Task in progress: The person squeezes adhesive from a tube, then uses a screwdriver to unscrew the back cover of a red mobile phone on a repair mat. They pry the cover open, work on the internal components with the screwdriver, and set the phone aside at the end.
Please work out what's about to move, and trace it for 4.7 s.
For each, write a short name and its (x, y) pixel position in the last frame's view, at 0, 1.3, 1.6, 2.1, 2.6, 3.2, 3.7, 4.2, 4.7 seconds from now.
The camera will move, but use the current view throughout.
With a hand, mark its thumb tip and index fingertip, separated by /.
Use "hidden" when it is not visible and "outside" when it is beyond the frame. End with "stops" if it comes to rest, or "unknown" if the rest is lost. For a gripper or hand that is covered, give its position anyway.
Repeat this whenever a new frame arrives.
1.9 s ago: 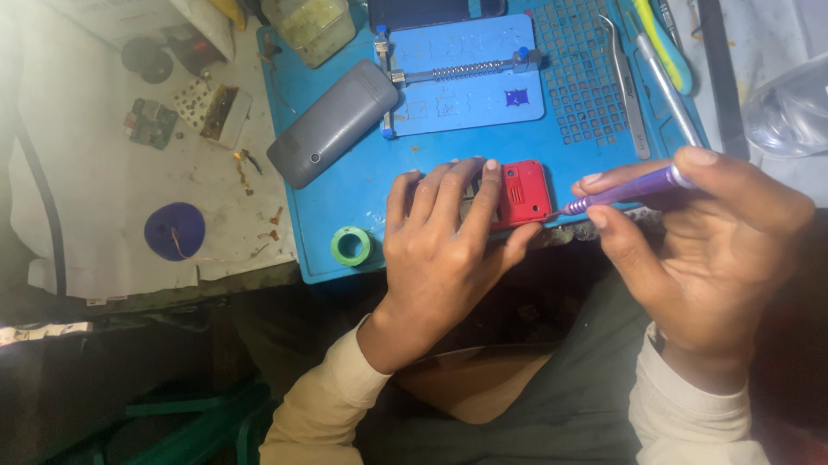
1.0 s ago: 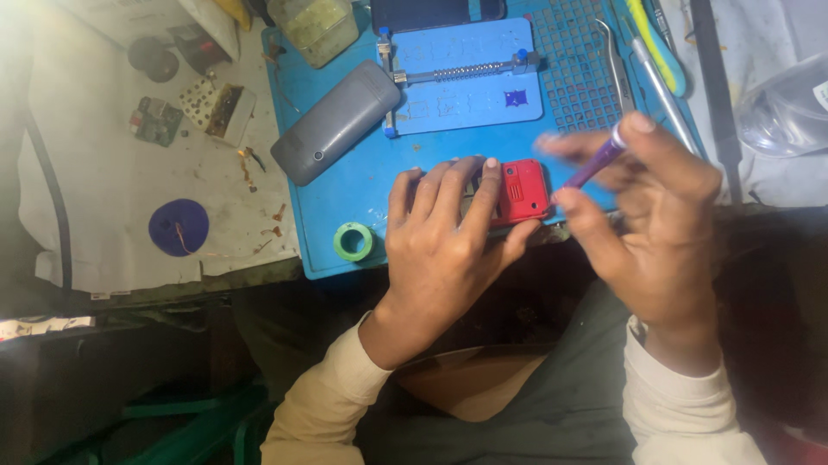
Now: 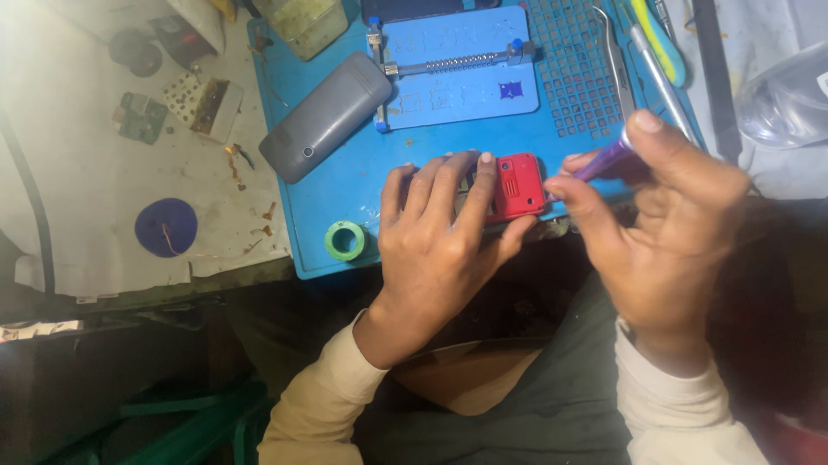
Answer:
purple precision screwdriver: (598, 164) (580, 172) (588, 160) (580, 173) (599, 170) (669, 142) (658, 89) (669, 127) (691, 80)
red mobile phone: (498, 189) (498, 189) (498, 190) (497, 189) (498, 189) (498, 190) (497, 190) (477, 190) (498, 190)
right hand: (556, 188)/(640, 132) (555, 194)/(618, 118) (551, 195)/(628, 108) (558, 201)/(619, 119) (572, 196)/(655, 126) (624, 175)/(752, 111) (623, 133)/(733, 65) (629, 138)/(739, 116) (662, 124)/(821, 82)

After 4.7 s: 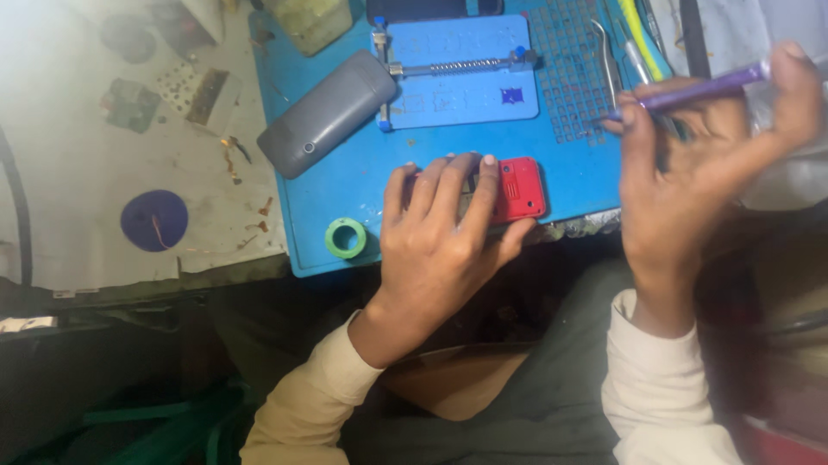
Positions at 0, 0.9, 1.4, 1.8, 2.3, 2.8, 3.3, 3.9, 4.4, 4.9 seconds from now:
purple precision screwdriver: (683, 94) (706, 129) (685, 110) (679, 103) (678, 92) (664, 80) (671, 85) (665, 98) (699, 111) (692, 123)
red mobile phone: (498, 192) (476, 193) stops
left hand: (520, 221)/(489, 161) (503, 229)/(488, 161) stops
right hand: (654, 135)/(803, 100) (652, 144)/(811, 105) (642, 120)/(790, 83) (636, 109)/(774, 78) (633, 106)/(776, 66) (622, 88)/(768, 35) (633, 101)/(789, 46) (635, 122)/(725, 95) (655, 127)/(753, 103) (654, 135)/(746, 112)

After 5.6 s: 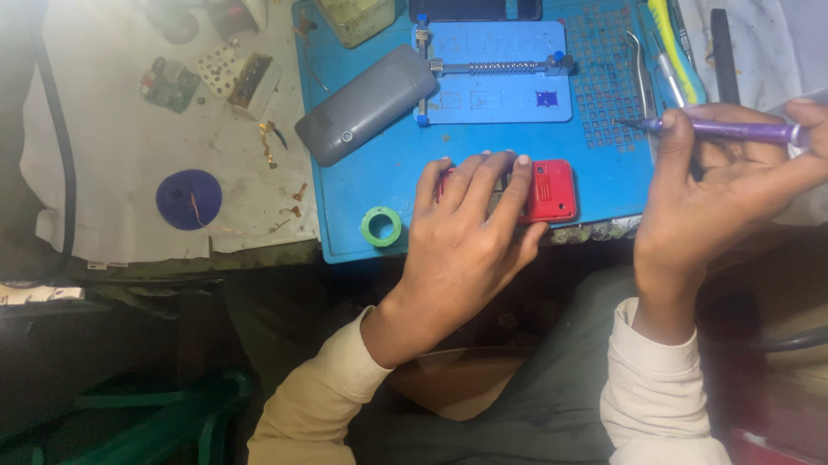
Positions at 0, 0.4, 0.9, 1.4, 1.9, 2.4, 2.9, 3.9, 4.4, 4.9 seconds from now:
purple precision screwdriver: (714, 129) (706, 136) (714, 141) (680, 145) (710, 143) (682, 156) (706, 155) (702, 157) (711, 173) (705, 170)
right hand: (683, 147)/(773, 127) (679, 150)/(764, 131) (684, 154)/(770, 134) (656, 135)/(717, 142) (673, 156)/(764, 136) (639, 157)/(734, 143) (663, 161)/(764, 138) (678, 154)/(757, 141) (749, 157)/(750, 154) (737, 155)/(745, 153)

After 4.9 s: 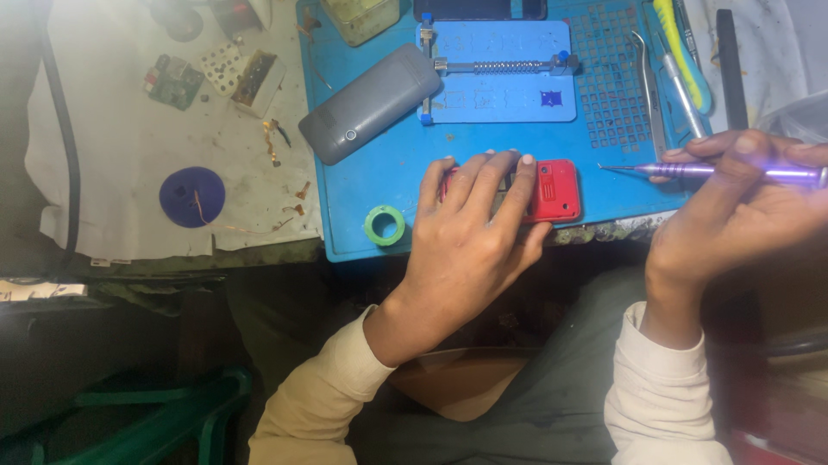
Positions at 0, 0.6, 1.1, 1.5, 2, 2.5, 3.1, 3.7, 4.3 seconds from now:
purple precision screwdriver: (712, 171) (719, 165) (713, 171) (715, 168) (718, 157) (713, 149) (709, 207) (648, 178) (659, 171)
right hand: (745, 155)/(753, 154) (748, 153)/(761, 152) (746, 151)/(762, 153) (744, 153)/(786, 144) (741, 152)/(769, 147) (744, 146)/(776, 138) (738, 198)/(795, 170) (646, 164)/(719, 143) (607, 174)/(725, 134)

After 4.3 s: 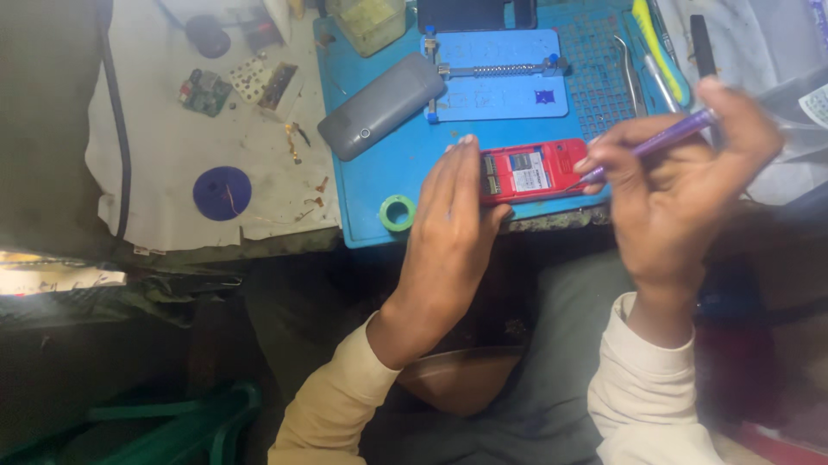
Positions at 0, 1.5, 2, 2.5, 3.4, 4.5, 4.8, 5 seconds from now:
purple precision screwdriver: (644, 146) (567, 154) (568, 150) (566, 153) (560, 145) (556, 168) (559, 155) (563, 161)
left hand: (501, 209)/(471, 136) (503, 207)/(458, 132) (502, 207)/(463, 140) (504, 209)/(464, 139) (504, 209)/(467, 140) (491, 209)/(488, 160) (487, 216)/(511, 183) (499, 210)/(503, 178)
right hand: (598, 153)/(698, 108) (539, 172)/(599, 128) (553, 163)/(605, 104) (539, 165)/(603, 105) (540, 173)/(586, 90) (528, 192)/(571, 123) (543, 180)/(607, 118) (540, 185)/(603, 131)

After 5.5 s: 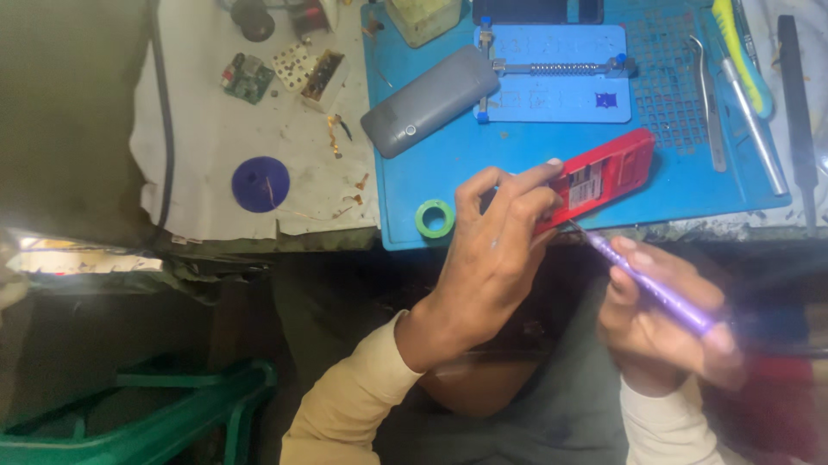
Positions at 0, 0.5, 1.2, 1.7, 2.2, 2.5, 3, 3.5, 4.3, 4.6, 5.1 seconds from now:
purple precision screwdriver: (646, 283) (651, 214) (630, 169) (630, 169) (631, 185) (623, 185) (607, 192) (608, 190) (623, 188) stops
red mobile phone: (580, 185) (568, 182) (570, 187) (566, 187) stops
left hand: (544, 232)/(555, 193) (542, 231)/(537, 170) (545, 231)/(533, 166) (543, 231)/(534, 165) (544, 232)/(530, 165) (545, 232)/(529, 161) (545, 233)/(529, 165) stops
right hand: (616, 260)/(693, 285) (628, 218)/(736, 210) (596, 200)/(689, 124) (589, 185)/(673, 120) (615, 193)/(686, 149) (578, 197)/(677, 146) (576, 201)/(662, 141) (584, 209)/(656, 152) (586, 208)/(682, 149) (588, 207)/(692, 142) (592, 212)/(688, 144)

